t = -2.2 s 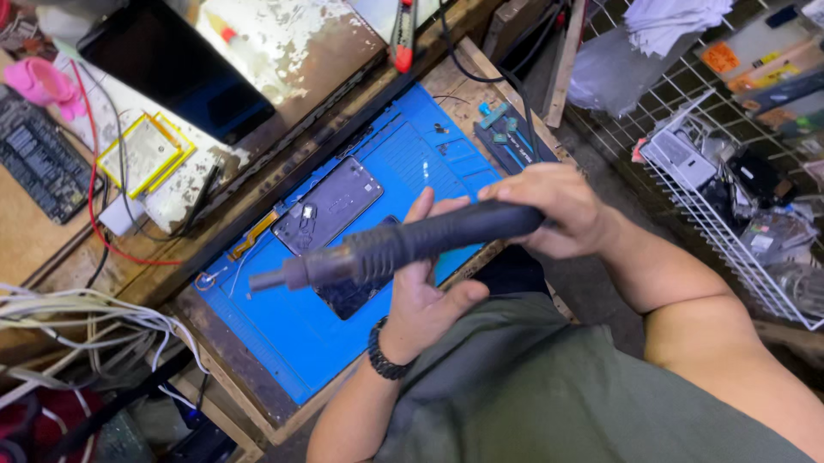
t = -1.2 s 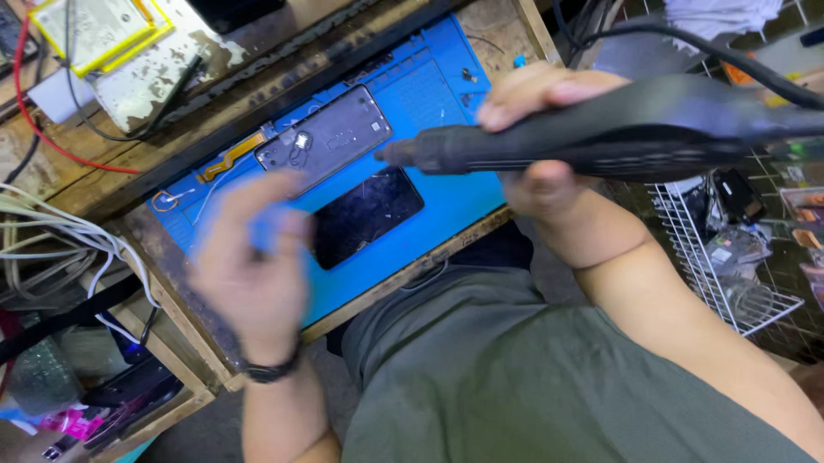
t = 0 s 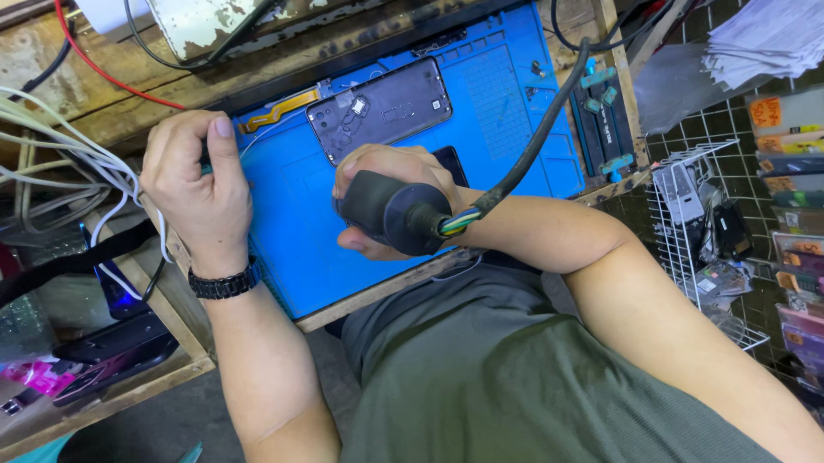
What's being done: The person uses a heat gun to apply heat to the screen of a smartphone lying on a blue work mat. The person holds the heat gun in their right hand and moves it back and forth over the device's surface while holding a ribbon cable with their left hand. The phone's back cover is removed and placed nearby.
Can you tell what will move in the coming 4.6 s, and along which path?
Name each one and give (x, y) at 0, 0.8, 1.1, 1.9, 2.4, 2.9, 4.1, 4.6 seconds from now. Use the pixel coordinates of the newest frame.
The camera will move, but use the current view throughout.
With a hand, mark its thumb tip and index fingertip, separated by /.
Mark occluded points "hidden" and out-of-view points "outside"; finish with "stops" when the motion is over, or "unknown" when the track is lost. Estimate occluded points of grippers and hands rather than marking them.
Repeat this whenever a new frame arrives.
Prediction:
black heat gun: (389, 210) (397, 217) (436, 178) (359, 292) (331, 303) (283, 300) (366, 195) (446, 200)
left hand: (220, 119)/(223, 129) (228, 123)/(228, 132) (232, 122)/(231, 129) (239, 249)/(242, 250) (220, 178)/(207, 162) (239, 149)/(222, 128) (208, 130)/(203, 125) (216, 129)/(215, 128)
right hand: (341, 240)/(352, 171) (348, 243)/(363, 162) (379, 215)/(397, 136) (337, 329)/(332, 271) (317, 345)/(316, 300) (277, 337)/(272, 276) (330, 233)/(339, 155) (382, 231)/(408, 144)

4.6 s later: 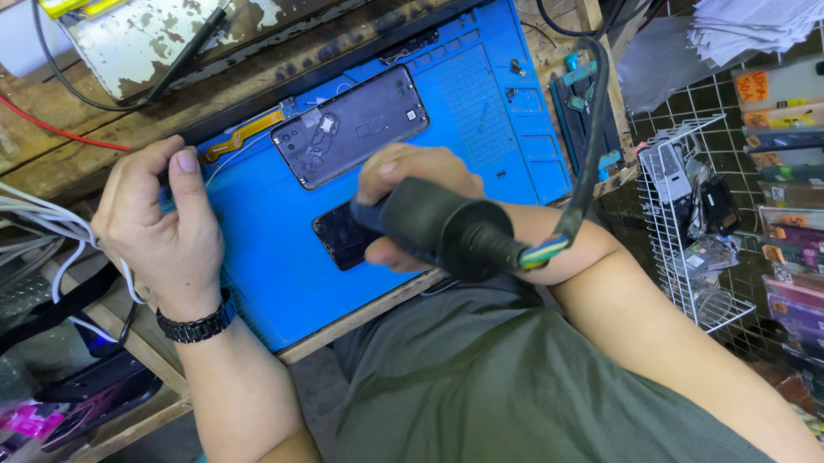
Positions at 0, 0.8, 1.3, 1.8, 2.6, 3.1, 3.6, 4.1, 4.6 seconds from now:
black heat gun: (435, 228) (394, 261) (386, 262) (395, 240) (469, 153) (418, 188) (381, 216) (354, 228) (355, 232)
left hand: (177, 155)/(177, 153) (181, 145)/(187, 146) (183, 142)/(183, 142) (183, 145)/(184, 145) (183, 153)/(187, 144) (188, 151)/(191, 142) (195, 150)/(197, 145) (201, 145)/(202, 144) (203, 145)/(202, 145)
right hand: (368, 261)/(389, 172) (334, 293)/(342, 205) (329, 302)/(333, 211) (335, 269)/(354, 182) (402, 184)/(435, 122) (362, 216)/(397, 135) (331, 246)/(367, 151) (314, 267)/(337, 168) (313, 266)/(332, 170)

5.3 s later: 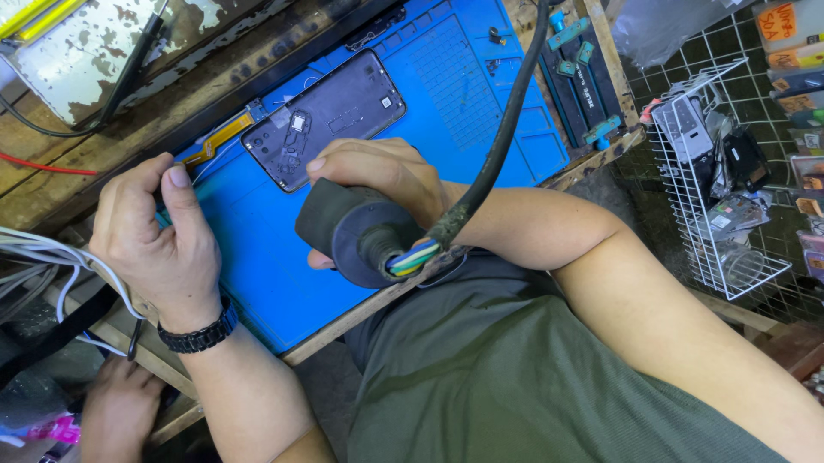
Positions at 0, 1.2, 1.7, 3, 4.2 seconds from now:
black heat gun: (358, 231) (413, 166) (404, 191) (343, 255) (463, 177)
right hand: (311, 263)/(323, 169) (360, 185)/(404, 104) (345, 219)/(380, 125) (293, 293)/(290, 199) (395, 208)/(432, 118)

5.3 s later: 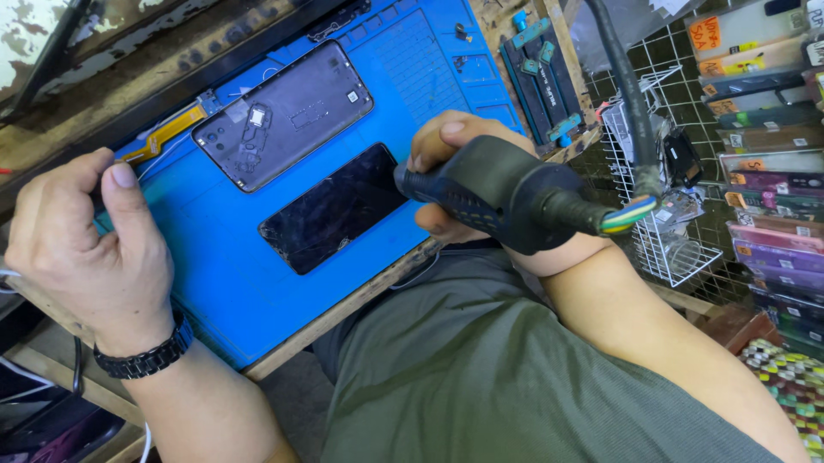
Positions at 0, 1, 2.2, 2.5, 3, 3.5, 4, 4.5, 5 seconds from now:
black heat gun: (489, 190) (509, 209) (464, 260) (439, 268) (487, 242) (504, 204) (488, 176) (494, 212) (442, 257)
right hand: (417, 232)/(445, 132) (444, 254)/(466, 152) (415, 306)/(409, 206) (397, 313)/(389, 216) (436, 283)/(442, 187) (440, 243)/(471, 155) (417, 214)/(455, 123) (436, 256)/(457, 168) (402, 304)/(387, 216)

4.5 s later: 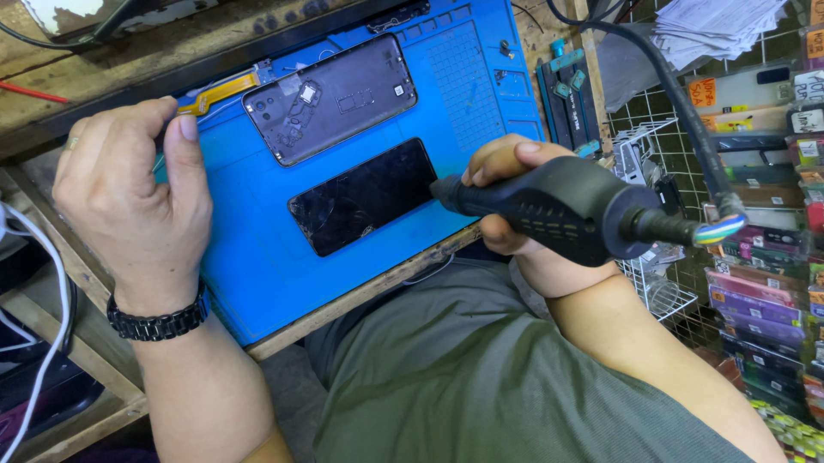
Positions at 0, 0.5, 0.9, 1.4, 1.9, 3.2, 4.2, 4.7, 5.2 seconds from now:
black heat gun: (551, 208) (499, 244) (442, 269) (413, 283) (412, 283) (423, 286) (427, 283) (424, 285) (455, 276)
right hand: (485, 245)/(522, 163) (444, 288)/(460, 196) (393, 315)/(398, 219) (368, 335)/(370, 227) (372, 337)/(369, 230) (380, 336)/(377, 230) (381, 334)/(379, 228) (377, 335)/(376, 229) (405, 325)/(405, 220)

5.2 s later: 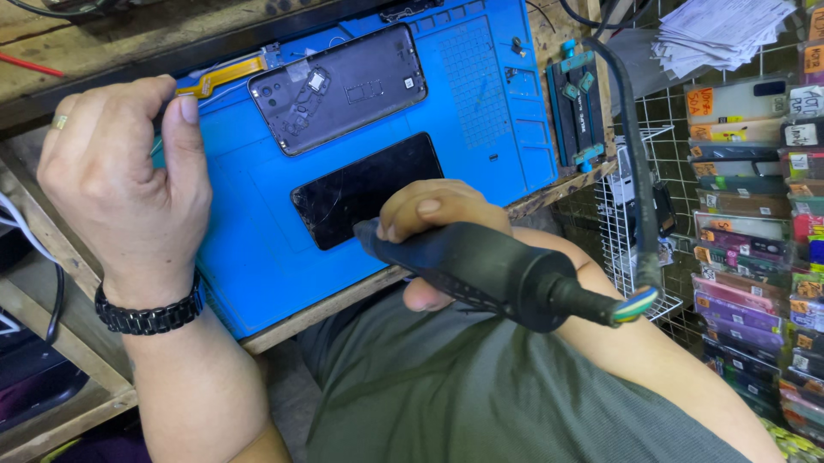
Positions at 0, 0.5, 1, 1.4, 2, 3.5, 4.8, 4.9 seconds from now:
black heat gun: (470, 268) (517, 245) (509, 248) (528, 238) (561, 220) (509, 142) (555, 172) (556, 180)
right hand: (414, 316)/(425, 208) (452, 285)/(482, 185) (445, 284)/(482, 190) (456, 268)/(499, 174) (488, 245)/(537, 172) (438, 180)/(489, 86) (479, 197)/(537, 118) (480, 204)/(536, 126)

